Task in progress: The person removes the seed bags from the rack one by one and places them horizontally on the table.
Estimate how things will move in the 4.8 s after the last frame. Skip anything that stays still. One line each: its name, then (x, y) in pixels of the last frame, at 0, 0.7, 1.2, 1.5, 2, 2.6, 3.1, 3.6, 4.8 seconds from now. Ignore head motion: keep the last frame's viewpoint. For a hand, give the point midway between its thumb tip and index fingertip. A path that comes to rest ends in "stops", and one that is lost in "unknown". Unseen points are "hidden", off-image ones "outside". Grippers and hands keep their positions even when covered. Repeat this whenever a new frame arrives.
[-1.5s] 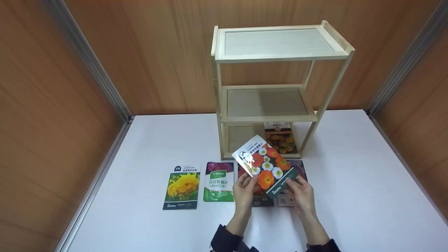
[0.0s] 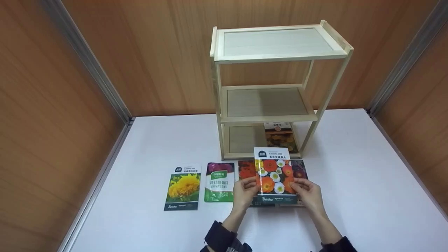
orange and white poppy seed packet: (274, 176) (298, 185) (319, 186) (326, 185) (332, 183) stops
left hand: (256, 182) (280, 192) (300, 193) (308, 192) (318, 192) (318, 192) (313, 184) (281, 167) (271, 145)
right hand: (289, 182) (312, 194) (333, 195) (340, 190) (348, 188) (350, 191) (337, 182) (303, 172) (271, 140)

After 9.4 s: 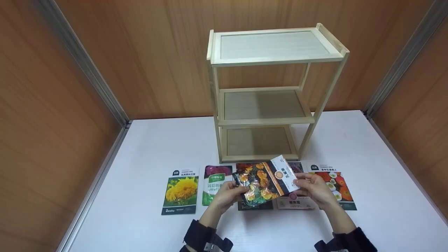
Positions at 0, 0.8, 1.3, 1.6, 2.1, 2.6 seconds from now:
orange marigold seed packet: (266, 181) (263, 165) (261, 167) (266, 171) (270, 183) (272, 186)
left hand: (246, 187) (257, 174) (255, 176) (255, 177) (257, 186) (258, 188)
right hand: (290, 179) (284, 178) (280, 180) (283, 178) (284, 181) (284, 185)

